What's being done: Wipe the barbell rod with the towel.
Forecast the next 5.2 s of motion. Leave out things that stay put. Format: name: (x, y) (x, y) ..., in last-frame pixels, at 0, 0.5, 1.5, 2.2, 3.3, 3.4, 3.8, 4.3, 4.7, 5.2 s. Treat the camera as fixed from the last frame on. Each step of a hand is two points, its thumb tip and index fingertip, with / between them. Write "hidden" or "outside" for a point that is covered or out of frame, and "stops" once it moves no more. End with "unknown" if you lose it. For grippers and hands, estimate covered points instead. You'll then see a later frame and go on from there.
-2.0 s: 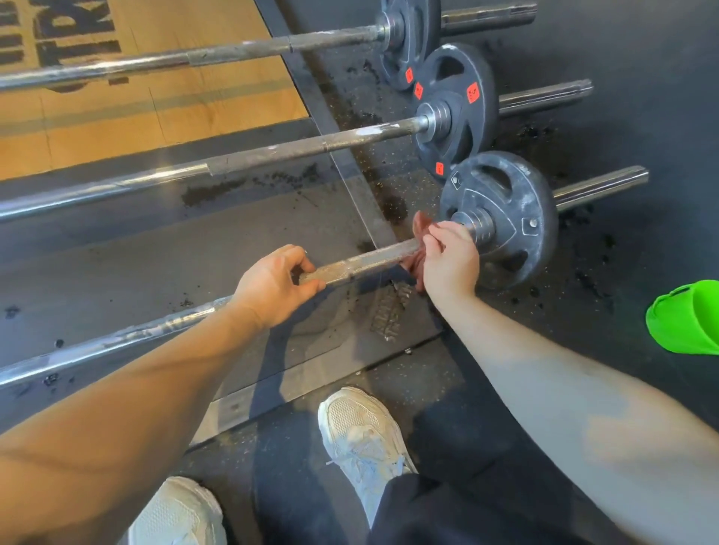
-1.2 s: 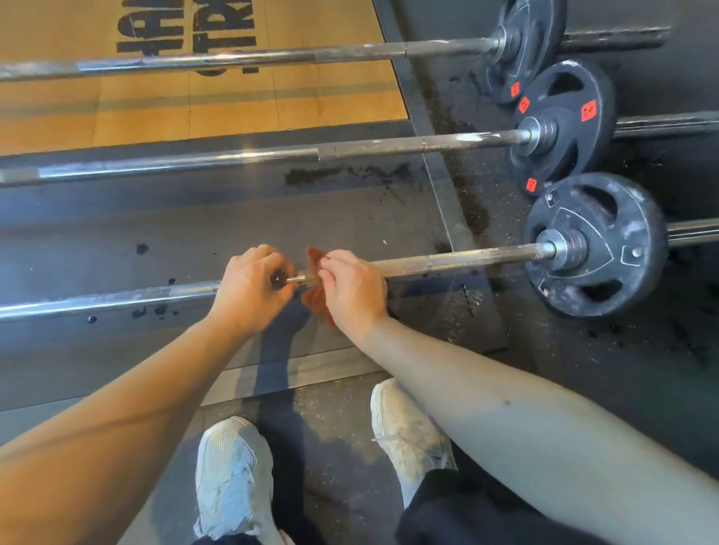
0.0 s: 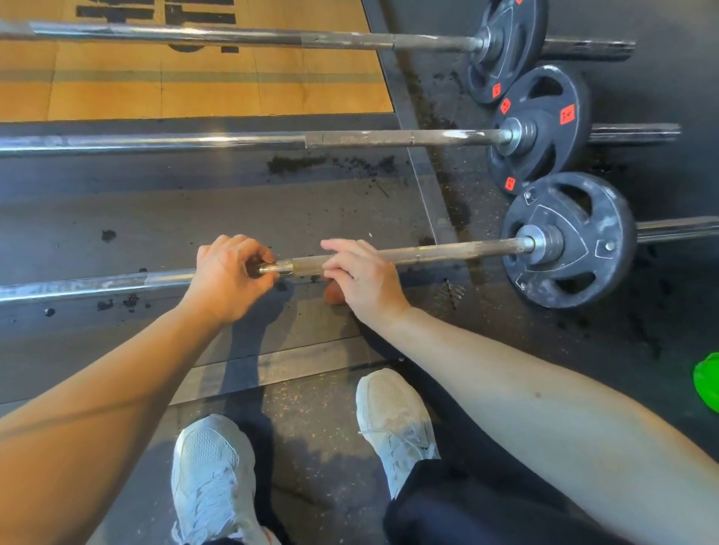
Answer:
reddish-brown towel: (335, 291) (321, 281) (426, 269) (489, 262) (481, 257) (427, 263) (485, 255) (493, 255) (437, 266) (341, 272)
left hand: (273, 272)/(271, 264) (272, 270)/(268, 265) (346, 274)/(338, 253) (381, 264)/(359, 255) (376, 262)/(363, 256) (375, 262)/(362, 255) (378, 262)/(365, 256) (379, 262)/(364, 256) (355, 266)/(346, 258) (282, 274)/(278, 265)
right hand: (336, 268)/(331, 272) (320, 259)/(318, 262) (436, 257)/(436, 257) (508, 248)/(507, 243) (498, 243)/(495, 238) (441, 254)/(439, 245) (510, 242)/(504, 234) (519, 248)/(511, 238) (452, 255)/(445, 240) (346, 257)/(337, 254)

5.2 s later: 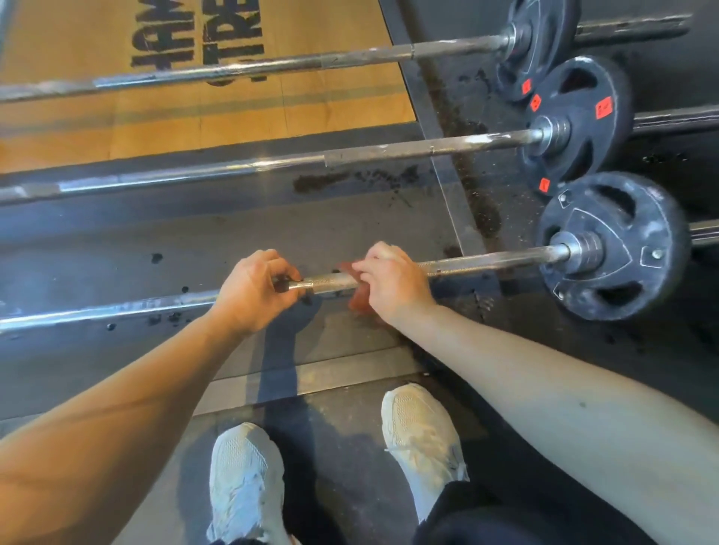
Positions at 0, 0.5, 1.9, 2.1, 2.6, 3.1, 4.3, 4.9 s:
reddish-brown towel: (358, 288) (312, 299) (314, 294) (385, 288) (410, 282) (469, 289) (479, 276) (453, 277)
left hand: (302, 292)/(299, 282) (297, 291)/(293, 283) (294, 293)/(288, 285) (308, 293)/(305, 281) (373, 288)/(367, 276) (389, 283)/(379, 270) (391, 278)/(376, 275) (359, 283)/(352, 274)
right hand: (362, 273)/(354, 270) (312, 286)/(307, 280) (315, 283)/(310, 278) (381, 276)/(382, 275) (416, 266)/(412, 268) (490, 280)/(488, 266) (510, 267)/(500, 254) (473, 264)/(465, 254)

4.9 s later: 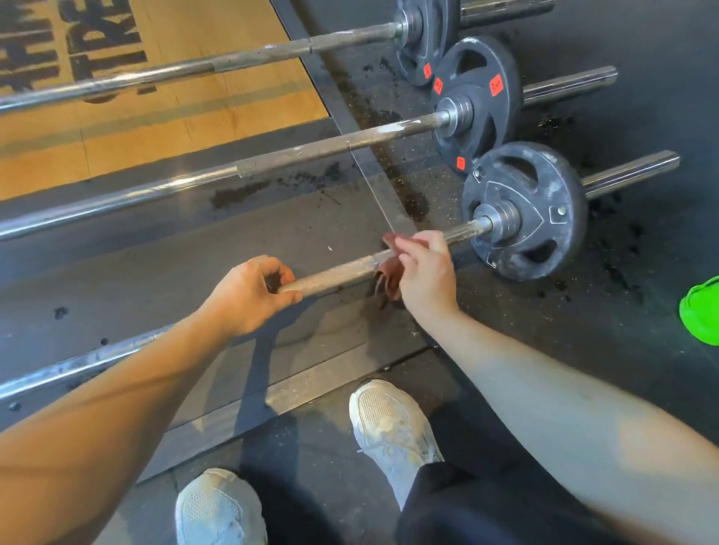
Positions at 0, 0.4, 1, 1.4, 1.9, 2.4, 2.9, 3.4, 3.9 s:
reddish-brown towel: (391, 270) (311, 288) (262, 302) (322, 269) (327, 289) (284, 240) (314, 235) (447, 265) (440, 265)
left hand: (299, 296)/(290, 287) (250, 312)/(243, 304) (227, 320)/(219, 316) (288, 276)/(276, 273) (307, 258)/(307, 246) (215, 205)/(220, 184) (301, 276)/(319, 261) (325, 303)/(307, 267) (325, 294)/(313, 285)
right hand: (407, 254)/(398, 245) (306, 281)/(301, 271) (264, 292)/(254, 286) (329, 251)/(324, 212) (353, 278)/(346, 270) (324, 193)/(304, 158) (290, 181)/(295, 190) (447, 244)/(449, 232) (445, 247)/(459, 235)

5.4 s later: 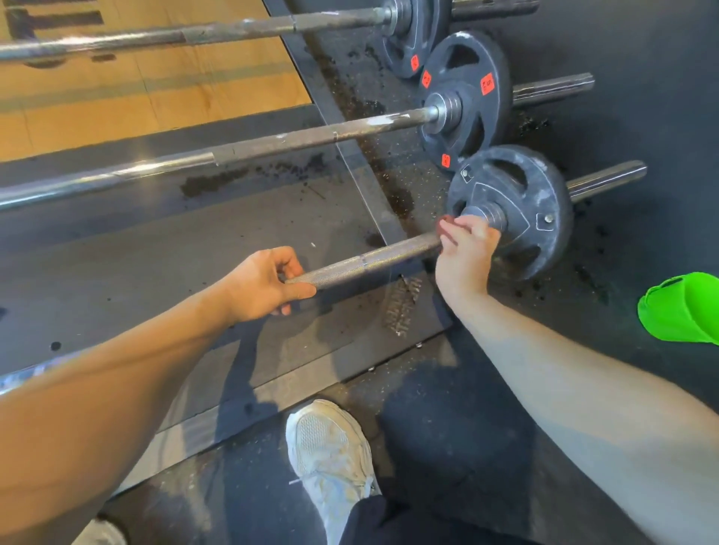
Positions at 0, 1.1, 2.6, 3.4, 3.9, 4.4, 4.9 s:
reddish-brown towel: (447, 228) (304, 277) (451, 252) (363, 250) (226, 331) (56, 365) outside
left hand: (314, 288)/(296, 281) (224, 321)/(216, 306) (305, 292)/(278, 289) (251, 307)/(241, 300) (183, 311)/(177, 306) outside/(12, 348) outside
right hand: (449, 242)/(441, 230) (315, 289)/(303, 280) (472, 242)/(470, 219) (370, 270)/(361, 250) (230, 313)/(224, 282) (74, 325)/(73, 282) (74, 295)/(66, 285)

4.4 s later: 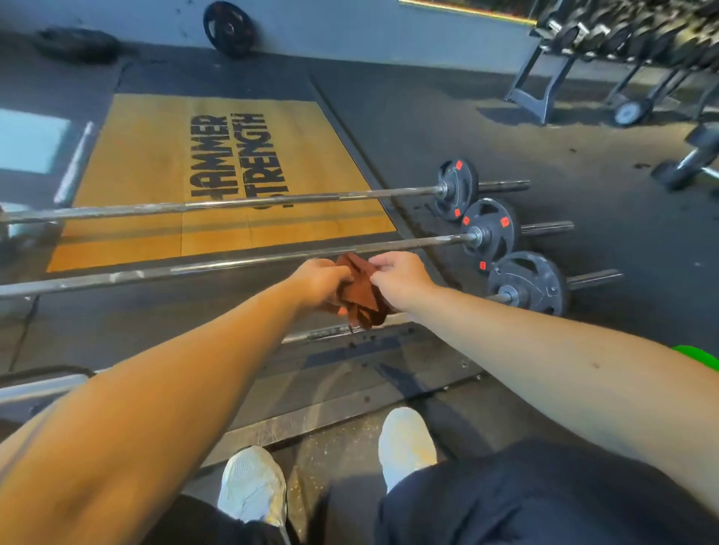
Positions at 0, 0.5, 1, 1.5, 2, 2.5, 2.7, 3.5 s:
reddish-brown towel: (359, 291) (327, 298) (304, 323) (339, 318) (353, 328) (273, 348) (350, 330) (264, 339)
left hand: (350, 278)/(350, 281) (312, 283)/(302, 273) (296, 323)/(289, 319) (238, 358)/(239, 345) (233, 348)/(228, 335) (229, 354)/(229, 348) (232, 353)/(231, 347) (168, 362)/(165, 354)
right hand: (371, 276)/(366, 265) (367, 269)/(359, 268) (308, 314)/(301, 307) (340, 305)/(341, 286) (354, 318)/(346, 298) (279, 336)/(270, 328) (350, 328)/(343, 323) (249, 344)/(250, 326)

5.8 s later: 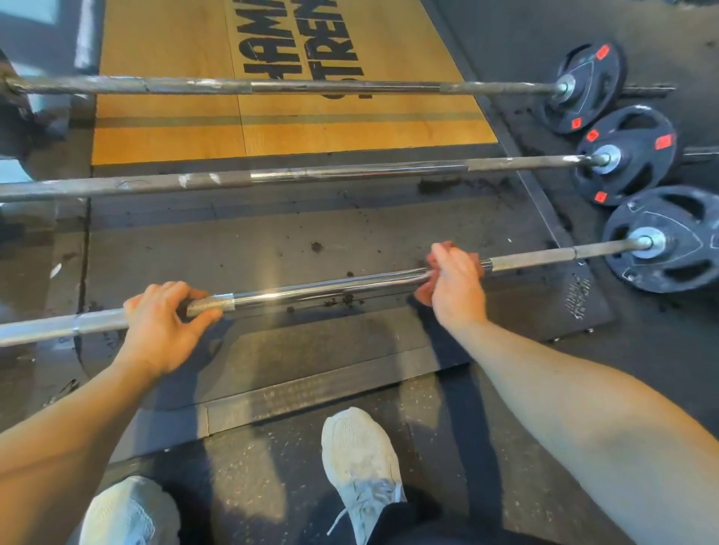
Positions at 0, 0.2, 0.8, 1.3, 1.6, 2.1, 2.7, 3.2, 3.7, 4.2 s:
reddish-brown towel: (439, 275) (437, 264) (298, 291) (330, 271) (261, 292) (430, 262) (480, 263) (289, 281) (401, 268) (276, 286)
left hand: (215, 312)/(205, 306) (215, 313)/(205, 306) (228, 306)/(212, 302) (230, 302)/(208, 308) (235, 300)/(211, 311) (226, 304)/(226, 303) (227, 304)/(227, 300) (230, 305)/(228, 302) (230, 304)/(230, 298) (212, 315)/(199, 287)
right hand: (425, 283)/(425, 260) (429, 277)/(420, 260) (311, 277)/(299, 253) (319, 283)/(326, 258) (252, 306)/(240, 272) (411, 279)/(411, 254) (474, 273)/(461, 257) (282, 309)/(265, 273) (381, 291)/(382, 256) (281, 312)/(258, 277)

